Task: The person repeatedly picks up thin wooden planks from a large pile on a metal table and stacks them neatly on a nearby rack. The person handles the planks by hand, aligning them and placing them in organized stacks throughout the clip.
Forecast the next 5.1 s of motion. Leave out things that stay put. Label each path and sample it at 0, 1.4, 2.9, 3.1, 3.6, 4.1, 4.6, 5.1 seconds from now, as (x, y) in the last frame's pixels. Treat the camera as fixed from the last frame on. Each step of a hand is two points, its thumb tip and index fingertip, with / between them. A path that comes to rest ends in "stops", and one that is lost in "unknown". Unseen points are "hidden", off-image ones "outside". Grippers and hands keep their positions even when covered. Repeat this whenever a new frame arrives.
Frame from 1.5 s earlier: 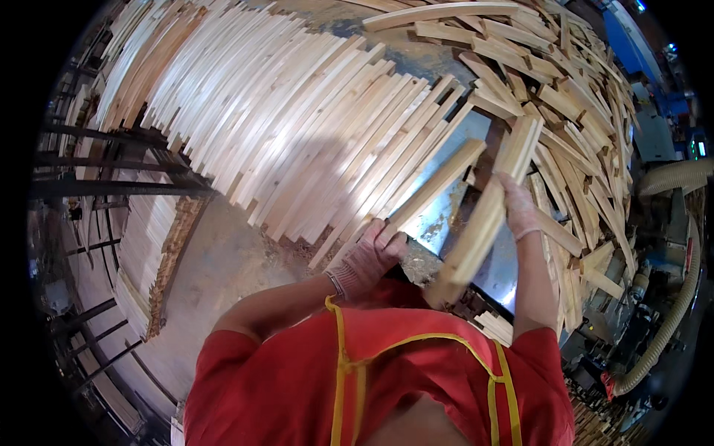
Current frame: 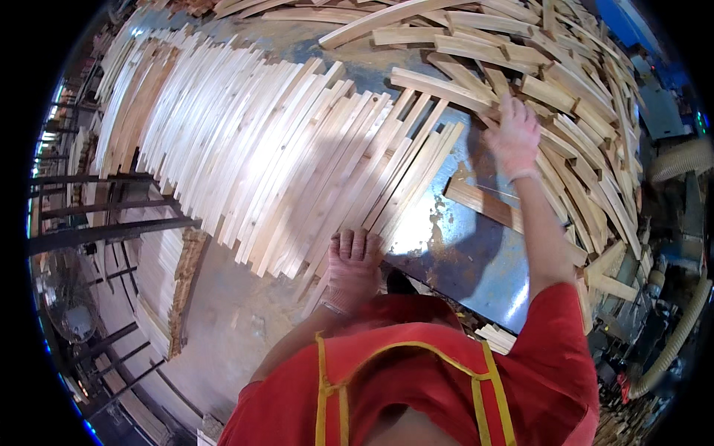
pair of pale wooden planks: (423, 183) (400, 212) hidden hidden hidden hidden hidden hidden
short wooden plank: (446, 91) (433, 209) (486, 339) hidden hidden hidden hidden hidden
bundle of thin wooden planks: (366, 173) (366, 173) (366, 173) (366, 173) (366, 173) (406, 200) (421, 163) (514, 57)
left hand: (375, 262)/(376, 235) (299, 264)/(311, 263) (383, 237)/(386, 197) (385, 245)/(375, 204) (271, 251)/(283, 251) (344, 202)/(328, 201) (391, 157)/(378, 131) (397, 131)/(362, 48)
right hand: (482, 122)/(500, 105) (422, 202)/(438, 190) (501, 346)/(497, 347) (485, 341)/(480, 337) (447, 225)/(463, 206) (451, 185)/(463, 176) (469, 159)/(476, 145) (537, 154)/(565, 125)

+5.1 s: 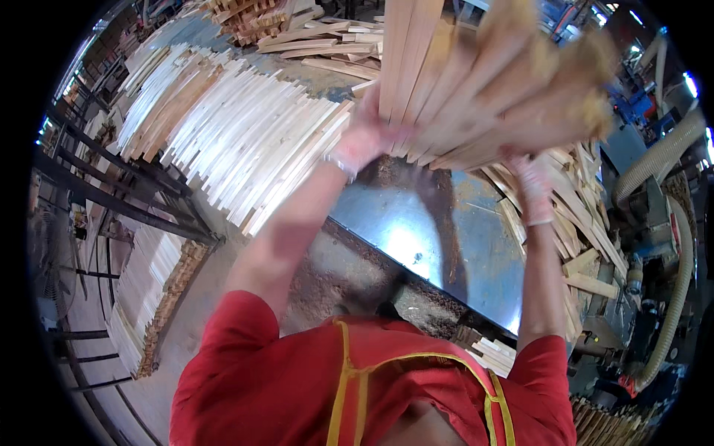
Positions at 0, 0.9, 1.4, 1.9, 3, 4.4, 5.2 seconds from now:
bundle of thin wooden planks: (480, 95) (384, 211) (372, 206) stops
long wooden plank: hidden (487, 184) (455, 136) (468, 157) (435, 226) (502, 396) hidden
left hand: (417, 132)/(395, 88) (294, 240)/(282, 224) (282, 277)/(295, 278) (262, 257)/(261, 257) (279, 229)/(296, 230) (405, 239)/(407, 224) (367, 273)/(357, 271)
right hand: (499, 149)/(515, 133) (411, 237)/(414, 223) (484, 180)/(488, 156) (493, 198)/(501, 190) (431, 250)/(429, 248) (497, 390)/(502, 393) (470, 341)/(462, 334)

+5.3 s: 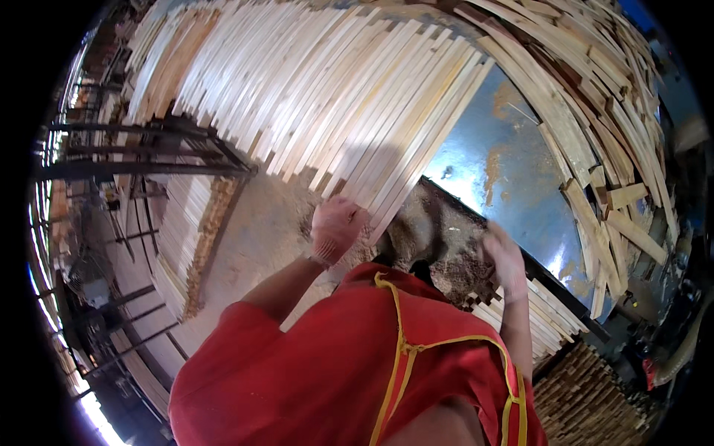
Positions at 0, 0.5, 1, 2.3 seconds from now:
bundle of thin wooden planks: (396, 117) (396, 117) (396, 117) (409, 110)
yellowish wooden plank: (430, 128) (421, 136) (431, 111) (195, 64)
left hand: (366, 214)/(354, 218) (369, 208)/(385, 216) (404, 173)/(400, 139) (326, 197)/(327, 197)
right hand: (488, 237)/(486, 224) (442, 144)/(447, 139) (440, 146)/(446, 135) (455, 122)/(477, 124)

